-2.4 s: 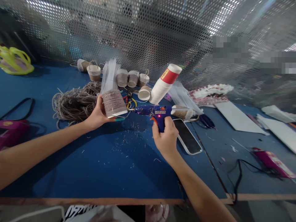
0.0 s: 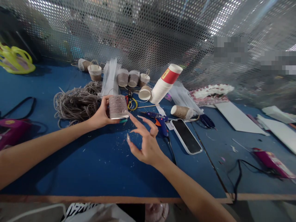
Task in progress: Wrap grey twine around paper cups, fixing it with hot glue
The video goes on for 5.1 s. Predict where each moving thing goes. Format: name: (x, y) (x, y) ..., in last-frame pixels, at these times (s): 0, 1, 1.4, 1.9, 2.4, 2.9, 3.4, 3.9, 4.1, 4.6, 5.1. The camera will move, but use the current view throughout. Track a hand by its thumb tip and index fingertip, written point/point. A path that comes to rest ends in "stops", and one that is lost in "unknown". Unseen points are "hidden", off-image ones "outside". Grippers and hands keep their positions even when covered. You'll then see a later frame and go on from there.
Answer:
twine-wrapped paper cup: (118, 107) (119, 108) (118, 107) (118, 107) (118, 106) (118, 106) (118, 106) (117, 106) (118, 106) (119, 109) (125, 122)
left hand: (127, 122)/(119, 99) (126, 123)/(120, 99) (126, 122)/(119, 99) (126, 122)/(119, 99) (125, 122)/(119, 99) (125, 123)/(119, 100) (125, 122)/(119, 100) (125, 122)/(120, 98) (125, 123)/(121, 99) (125, 125)/(123, 100) (127, 138)/(136, 108)
right hand: (137, 139)/(136, 135) (139, 136)/(145, 127) (148, 127)/(153, 123) (142, 131)/(147, 127) (146, 127)/(150, 125) (141, 137)/(145, 132) (144, 132)/(148, 129) (151, 125)/(156, 123) (142, 136)/(146, 129) (137, 136)/(140, 129) (133, 134)/(148, 130)

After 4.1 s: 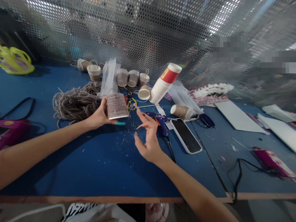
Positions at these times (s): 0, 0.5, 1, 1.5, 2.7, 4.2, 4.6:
twine-wrapped paper cup: (117, 106) (118, 109) (125, 121) (125, 121) (122, 112) (121, 115) (121, 114)
left hand: (124, 123)/(121, 99) (125, 125)/(122, 100) (127, 137)/(135, 108) (127, 138)/(133, 104) (125, 128)/(124, 102) (130, 127)/(128, 101) (130, 127)/(130, 100)
right hand: (141, 136)/(146, 129) (137, 136)/(139, 129) (132, 134)/(147, 130) (132, 133)/(149, 129) (148, 133)/(158, 138) (140, 143)/(147, 145) (136, 141)/(142, 142)

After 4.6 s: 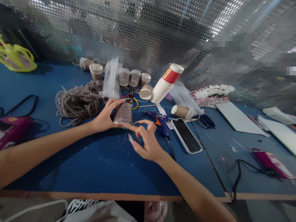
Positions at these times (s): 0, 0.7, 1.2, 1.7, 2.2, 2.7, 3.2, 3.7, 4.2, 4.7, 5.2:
twine-wrapped paper cup: (123, 113) (124, 113) (124, 120) (126, 116) (115, 102) (116, 103) stops
blue hot glue gun: (160, 120) (160, 120) (160, 120) (160, 120) (160, 120) (162, 112) (148, 117) (148, 117) (149, 117) (153, 116) (156, 115)
left hand: (131, 127)/(132, 100) (131, 125)/(130, 100) (130, 138)/(128, 104) (130, 133)/(129, 101) (127, 115)/(114, 90) (125, 114)/(116, 90) (126, 116)/(122, 92) (126, 116)/(123, 92) (126, 116)/(121, 92) (127, 116)/(119, 93) (126, 116)/(118, 92)
right hand: (137, 141)/(143, 142) (144, 136)/(152, 136) (133, 136)/(149, 111) (137, 131)/(150, 114) (164, 115)/(174, 117) (161, 117)/(170, 118) (149, 124)/(162, 124) (150, 125)/(161, 125) (151, 125)/(162, 125) (155, 123)/(166, 124) (158, 123)/(167, 122)

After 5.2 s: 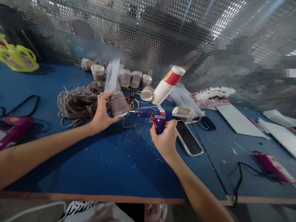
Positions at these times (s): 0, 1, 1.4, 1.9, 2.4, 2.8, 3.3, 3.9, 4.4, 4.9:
left hand: (127, 117)/(119, 93) (127, 118)/(126, 92) (130, 119)/(128, 93) (128, 119)/(128, 94) (128, 117)/(127, 94) (128, 119)/(125, 94) (128, 120)/(125, 97) (129, 119)/(123, 96) (130, 122)/(124, 100) (129, 121)/(122, 99)
right hand: (159, 124)/(169, 124) (160, 119)/(168, 118) (139, 140)/(139, 138) (142, 136)/(143, 133) (148, 128)/(149, 127) (157, 125)/(156, 124) (149, 131)/(149, 129) (158, 120)/(156, 126) (139, 138)/(141, 135) (137, 136)/(142, 133)

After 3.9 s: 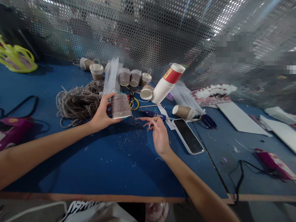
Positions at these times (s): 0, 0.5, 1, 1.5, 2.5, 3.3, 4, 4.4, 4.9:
twine-wrapped paper cup: (121, 106) (122, 107) (122, 106) (125, 113) (122, 109) (122, 106) stops
loose grey twine strand: (132, 123) hidden hidden hidden (125, 128) hidden hidden hidden hidden
left hand: (129, 119)/(122, 95) (130, 121)/(123, 99) (129, 120)/(121, 98) (130, 132)/(130, 97) (127, 124)/(126, 97) (128, 122)/(121, 96) stops
right hand: (158, 119)/(156, 125) (139, 137)/(141, 134) (137, 136)/(142, 132) (134, 140)/(144, 131) (156, 119)/(165, 119) (155, 122)/(167, 123) (158, 122)/(167, 123) (161, 121)/(170, 122) (164, 121)/(172, 121)

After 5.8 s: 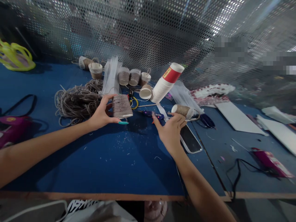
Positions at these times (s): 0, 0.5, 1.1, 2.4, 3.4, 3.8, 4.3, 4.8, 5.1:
twine-wrapped paper cup: (122, 107) (123, 109) (123, 109) (123, 109) (124, 108) (124, 108) (125, 110) (126, 113) (126, 114)
loose grey twine strand: hidden hidden hidden hidden (127, 127) (131, 127) (136, 122) (138, 122) (138, 124)
left hand: (127, 121)/(122, 97) (129, 121)/(125, 100) (128, 121)/(126, 101) (130, 123)/(124, 101) (128, 124)/(122, 101) (128, 124)/(123, 101) (129, 125)/(126, 101) (130, 127)/(128, 102) (129, 127)/(130, 103)
right hand: (158, 115)/(172, 114) (142, 137)/(143, 137) (139, 136)/(142, 138) (145, 135)/(147, 139) (130, 134)/(132, 127) (138, 130)/(142, 137) (146, 124)/(149, 133) (150, 121)/(152, 130) (151, 119)/(152, 128)

